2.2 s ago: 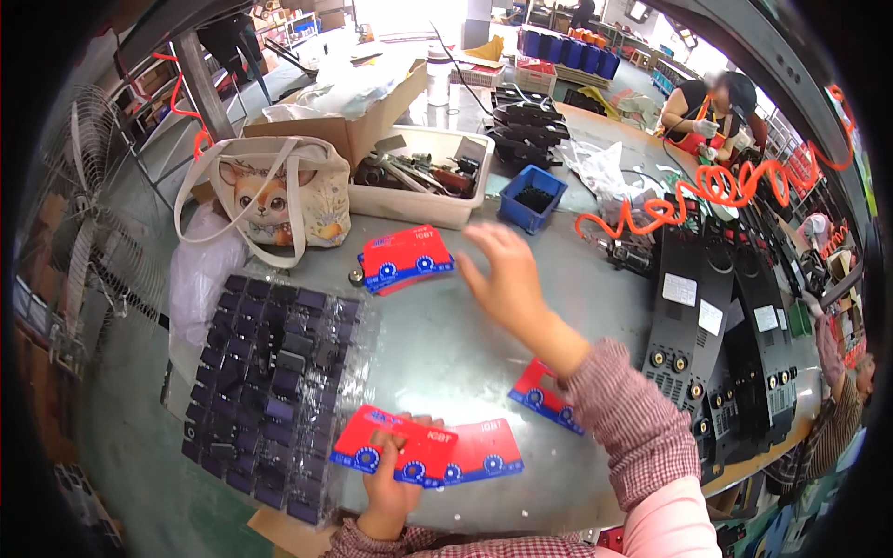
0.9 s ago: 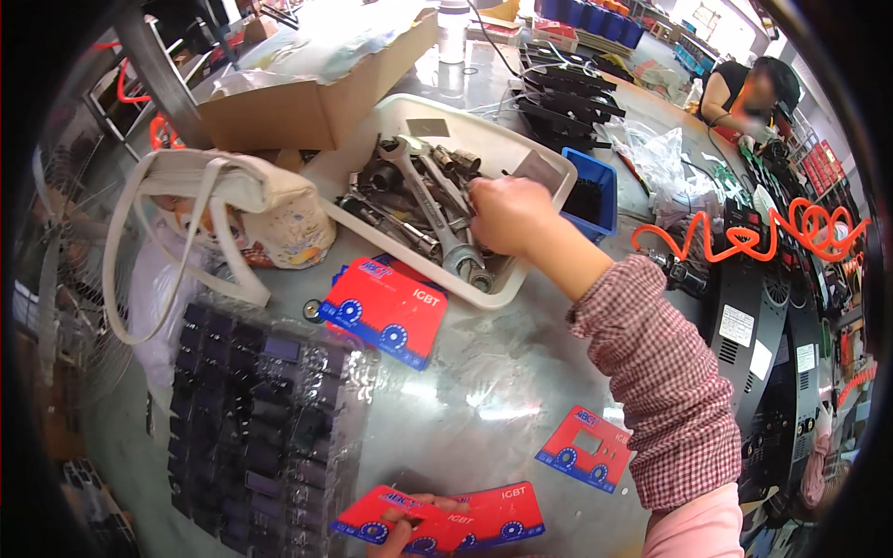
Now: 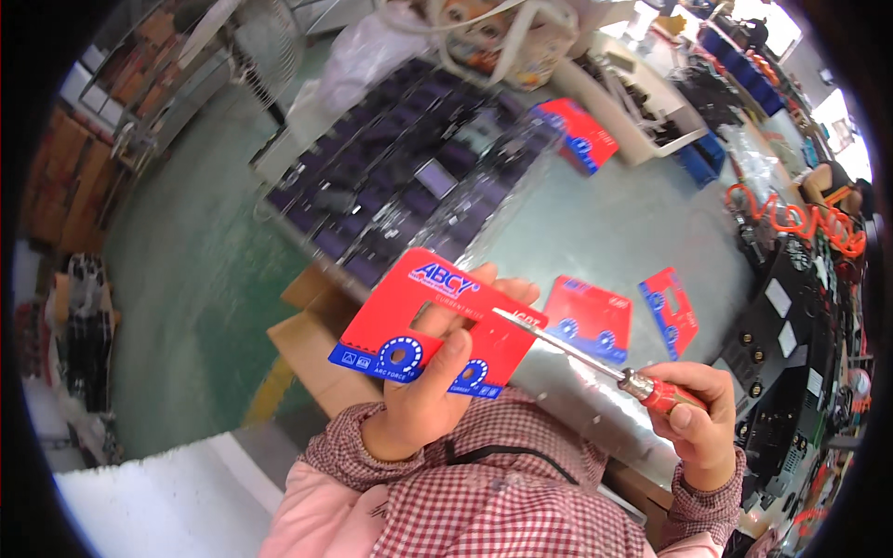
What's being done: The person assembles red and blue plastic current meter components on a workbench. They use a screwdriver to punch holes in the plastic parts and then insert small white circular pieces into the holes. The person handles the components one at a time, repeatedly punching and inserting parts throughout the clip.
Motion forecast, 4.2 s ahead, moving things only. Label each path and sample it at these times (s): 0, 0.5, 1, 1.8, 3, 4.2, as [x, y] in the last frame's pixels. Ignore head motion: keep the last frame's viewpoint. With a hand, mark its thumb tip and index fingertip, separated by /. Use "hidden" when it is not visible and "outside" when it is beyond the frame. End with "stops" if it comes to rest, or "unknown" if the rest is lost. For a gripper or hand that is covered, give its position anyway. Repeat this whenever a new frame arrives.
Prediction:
red-handled screwdriver: [628, 381] [473, 435] [435, 376] [370, 360] [372, 372] [365, 401]
red and blue meter faceplate: [437, 325] [323, 368] [315, 371] [354, 385] [427, 422] [344, 376]
left hand: [458, 333]/[488, 266] [328, 376]/[352, 306] [303, 376]/[323, 317] [306, 398]/[382, 327] [364, 419]/[437, 461] [353, 406]/[357, 421]
right hand: [677, 411]/[642, 377] [548, 465]/[537, 418] [495, 426]/[497, 373] [408, 386]/[435, 369] [441, 411]/[447, 377] [442, 431]/[418, 397]

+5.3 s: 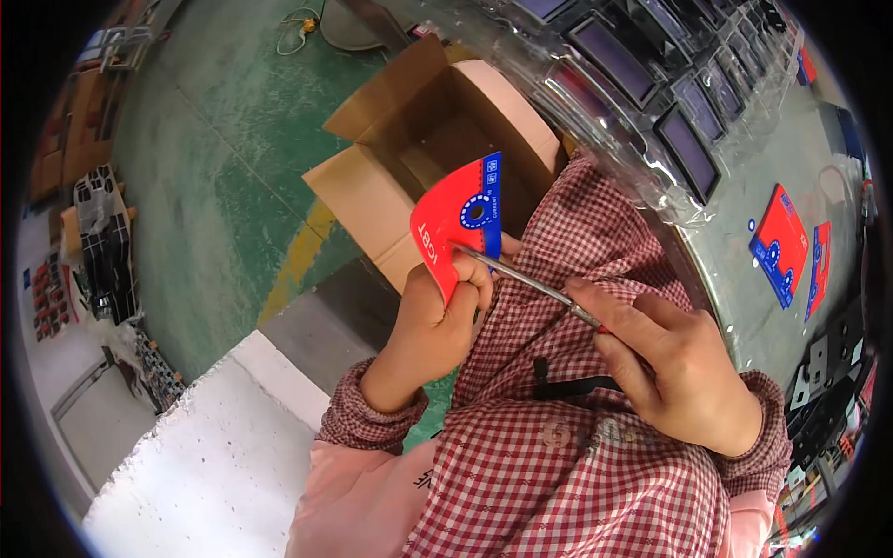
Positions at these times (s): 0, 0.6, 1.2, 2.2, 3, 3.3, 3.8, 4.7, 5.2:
red-handled screwdriver: [583, 314] [586, 308] [562, 309] [587, 346] [583, 351] [601, 330] [721, 382] [796, 262] [796, 262]
red and blue meter faceplate: [458, 230] [451, 232] [440, 236] [420, 240] [416, 234] [417, 229] [457, 282] [761, 401] [762, 336]
left hand: [467, 288]/[476, 303] [464, 284]/[465, 302] [456, 272]/[473, 273] [450, 287]/[462, 306] [443, 289]/[456, 303] [443, 287]/[458, 300] [484, 360]/[483, 388] [712, 453]/[707, 455] [751, 319]/[750, 295]
right hand: [619, 347]/[589, 291] [622, 338]/[587, 280] [622, 356]/[588, 297] [611, 387]/[586, 317] [615, 390]/[585, 328] [627, 365]/[595, 317] [722, 407]/[728, 333] [787, 396]/[776, 380] [787, 350]/[781, 340]

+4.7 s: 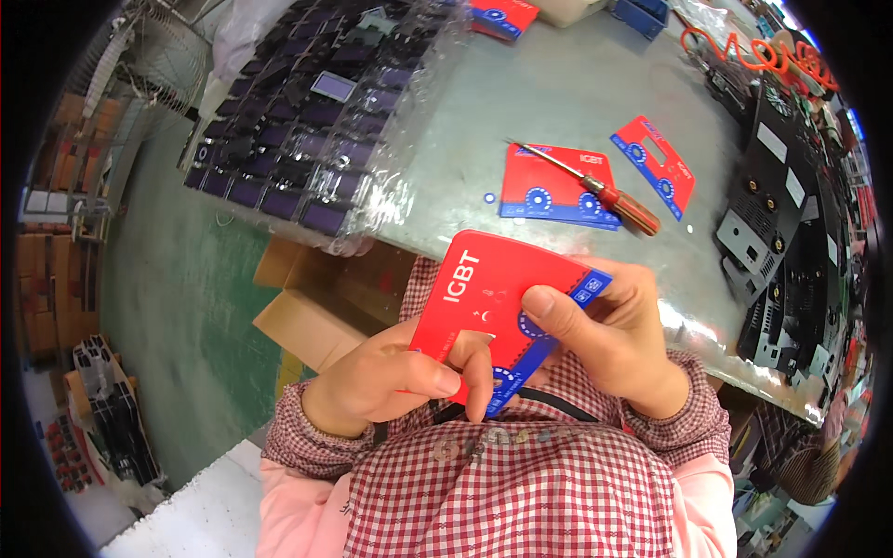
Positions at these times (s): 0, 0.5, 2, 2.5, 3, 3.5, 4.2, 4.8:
red and blue meter faceplate: [495, 318] [588, 264] [571, 160] [548, 175] [553, 191] [550, 193] [536, 196] [538, 200]
left hand: [448, 381]/[482, 391] [517, 264]/[524, 247] [509, 165]/[486, 124] [555, 227]/[557, 210] [548, 244]/[552, 226] [551, 245]/[557, 227] [514, 229]/[520, 212] [546, 253]/[549, 213]
right hand: [533, 295]/[518, 292] [621, 258]/[613, 255] [596, 172]/[587, 172] [588, 210]/[580, 204] [584, 231]/[595, 206] [569, 255]/[584, 233] [629, 219]/[628, 210] [574, 237]/[581, 226]

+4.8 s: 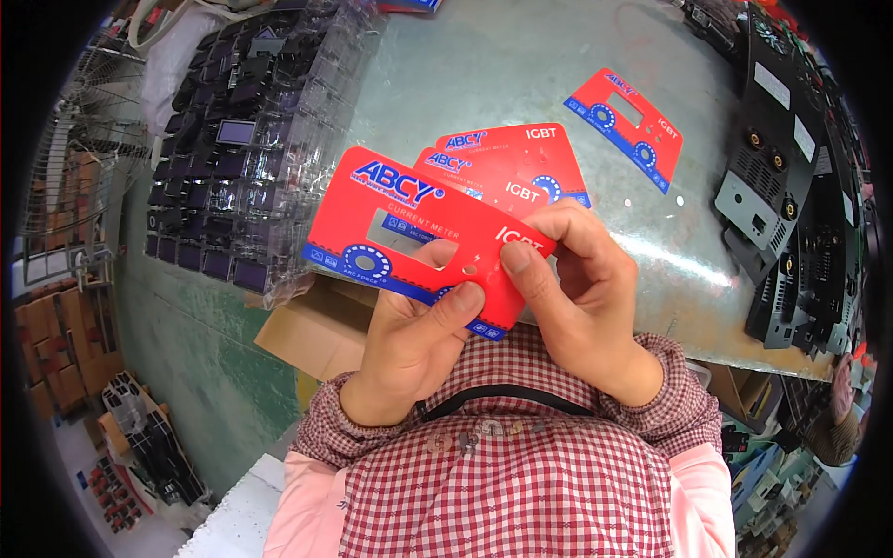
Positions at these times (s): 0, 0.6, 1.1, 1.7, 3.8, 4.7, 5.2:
red and blue meter faceplate: [426, 241] [443, 249] [424, 236] [552, 125] [622, 95] stops
red and blue meter faceplate: [481, 195] [481, 195] [481, 195] [481, 195] [460, 201] [461, 221] [459, 231]
left hand: [471, 282]/[478, 226] [473, 281]/[484, 229] [459, 277]/[472, 234] [579, 169]/[572, 145] [479, 235]/[481, 193] [496, 265]/[503, 225] [506, 274]/[512, 239]
right hand: [508, 254]/[516, 239] [511, 257]/[520, 241] [501, 282]/[506, 248] [652, 237]/[646, 222] [555, 226]/[579, 186] [538, 263]/[541, 229] [540, 257]/[549, 249]

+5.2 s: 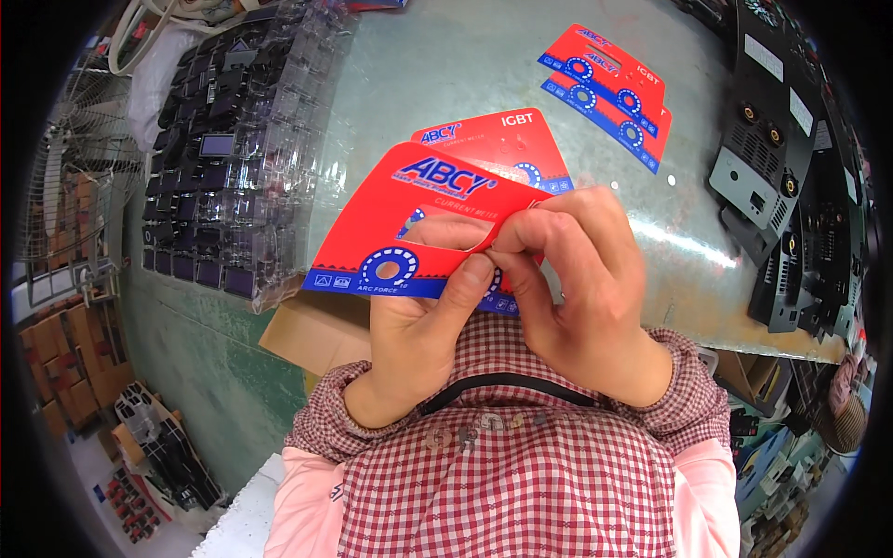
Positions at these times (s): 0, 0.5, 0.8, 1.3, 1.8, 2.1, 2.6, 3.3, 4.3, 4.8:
red and blue meter faceplate: [430, 226] [427, 219] [436, 227] [399, 219] [466, 237] [511, 241] [597, 229] [588, 185] [605, 94] [608, 85]
left hand: [481, 267]/[485, 231] [475, 269]/[482, 236] [477, 269]/[480, 239] [412, 260]/[419, 225] [515, 269]/[526, 225] [553, 280]/[569, 229] [621, 280]/[621, 230] [602, 243]/[585, 236] [612, 66]/[627, 101] [527, 130]/[513, 108]
right hand: [518, 247]/[522, 239] [510, 253]/[518, 242] [512, 253]/[520, 242] [581, 204]/[602, 198] [577, 247]/[600, 241] [608, 260]/[629, 255] [669, 306]/[700, 296] [662, 291]/[684, 272] [682, 262]/[666, 263] [655, 251]/[639, 246]

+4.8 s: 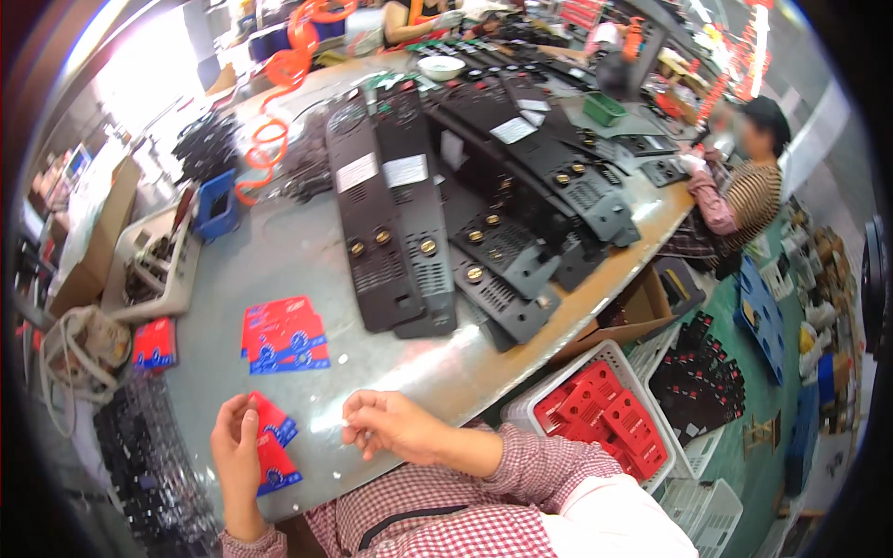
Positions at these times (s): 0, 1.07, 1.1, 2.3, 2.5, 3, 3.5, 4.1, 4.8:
red and blue meter faceplate: [272, 463] [257, 478] [257, 481] [255, 472] [255, 477] [250, 474] [248, 476] [249, 476] [241, 478]
left hand: [253, 410]/[248, 397] [257, 478]/[234, 456] [254, 478]/[235, 459] [275, 485]/[273, 466] [275, 490]/[272, 468] [273, 484]/[265, 467] [272, 490]/[265, 466] [276, 487]/[274, 471] [275, 483]/[265, 463]
right hand: [351, 416]/[345, 420] [301, 445]/[291, 452] [300, 445]/[290, 452] [280, 467]/[275, 458] [280, 472]/[279, 464] [308, 476]/[279, 460] [292, 481]/[265, 465] [293, 472]/[278, 470] [292, 473]/[285, 462]

